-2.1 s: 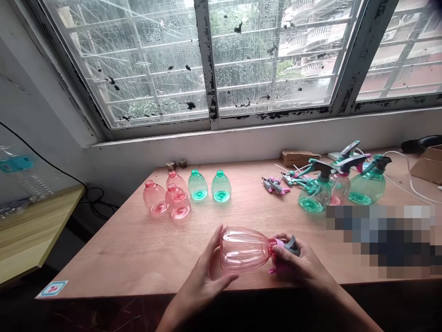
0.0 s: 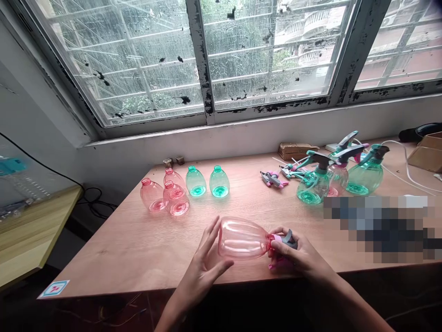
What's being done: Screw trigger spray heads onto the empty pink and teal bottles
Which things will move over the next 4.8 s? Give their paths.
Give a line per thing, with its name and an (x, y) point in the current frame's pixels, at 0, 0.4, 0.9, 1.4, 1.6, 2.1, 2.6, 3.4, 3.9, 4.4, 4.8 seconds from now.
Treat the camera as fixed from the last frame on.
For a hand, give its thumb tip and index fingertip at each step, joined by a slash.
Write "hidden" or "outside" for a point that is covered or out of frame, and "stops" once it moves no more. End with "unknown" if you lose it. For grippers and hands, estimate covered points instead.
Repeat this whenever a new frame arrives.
pink translucent bottle: (243, 238) (244, 240) (244, 241) (244, 239) (246, 236) (246, 236) (245, 244) (243, 260) (230, 285) (223, 276) (193, 264)
pink and grey trigger spray head: (284, 243) (284, 243) (284, 244) (284, 243) (285, 242) (287, 242) (289, 248) (294, 262) (274, 301) (263, 272) (255, 249)
left hand: (229, 257)/(222, 222) (227, 254)/(222, 223) (226, 256)/(223, 224) (221, 255)/(223, 230) (217, 253)/(224, 243) (227, 252)/(228, 226) (226, 263)/(222, 227) (224, 287)/(218, 233) (195, 260)/(224, 239) (197, 259)/(211, 242) (157, 266)/(185, 235)
right hand: (272, 243)/(270, 241) (271, 241)/(271, 241) (271, 242)/(270, 242) (272, 240)/(272, 242) (272, 238)/(272, 239) (274, 240)/(273, 238) (276, 251)/(277, 244) (276, 267)/(277, 260) (270, 318)/(262, 305) unknown

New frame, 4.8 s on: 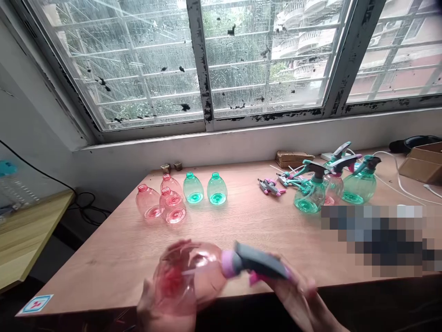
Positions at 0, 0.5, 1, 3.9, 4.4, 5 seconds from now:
pink translucent bottle: (190, 278) (278, 229) (284, 208) stops
pink and grey trigger spray head: (254, 263) (308, 201) (293, 178) stops
left hand: (151, 280)/(182, 246) (251, 312)/(248, 256) (250, 297)/(252, 266) (254, 298)/(255, 272) (254, 301)/(255, 273) (186, 215)/(169, 193)
right hand: (305, 290)/(258, 265) (279, 231)/(288, 211) (304, 220)/(308, 208) unknown

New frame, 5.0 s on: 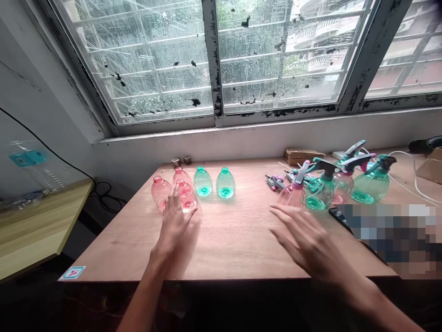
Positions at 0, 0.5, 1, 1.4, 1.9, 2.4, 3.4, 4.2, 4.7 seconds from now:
pink translucent bottle: (185, 196) (191, 207) (198, 211) (207, 215) (221, 219) (226, 220) (247, 235) (247, 238) (250, 236)
pink and grey trigger spray head: (275, 184) (275, 184) (266, 192) (247, 210) (305, 228) (310, 236) (294, 244) stops
left hand: (197, 205)/(181, 183) (206, 214)/(182, 191) (206, 215)/(189, 196) (214, 227)/(197, 207) (217, 233)/(217, 207) (219, 233)/(218, 207) (236, 237)/(231, 218) (244, 259)/(224, 215) (246, 259)/(224, 214)
right hand: (274, 229)/(269, 207) (253, 178)/(257, 172) unknown

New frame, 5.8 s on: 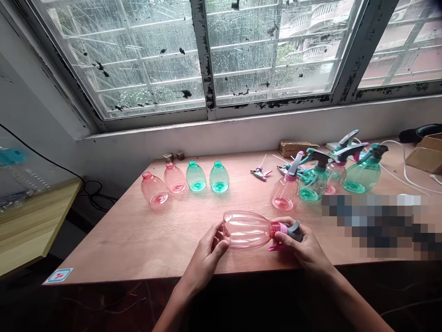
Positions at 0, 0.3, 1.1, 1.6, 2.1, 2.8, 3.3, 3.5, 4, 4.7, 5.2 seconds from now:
left hand: (229, 240)/(232, 221) (230, 254)/(226, 217) (224, 239)/(228, 218) (229, 251)/(224, 215) (236, 258)/(224, 214) (234, 250)/(229, 219) (232, 252)/(229, 221) (236, 262)/(221, 214) (235, 259)/(219, 213) (234, 255)/(226, 217) (234, 257)/(226, 218)

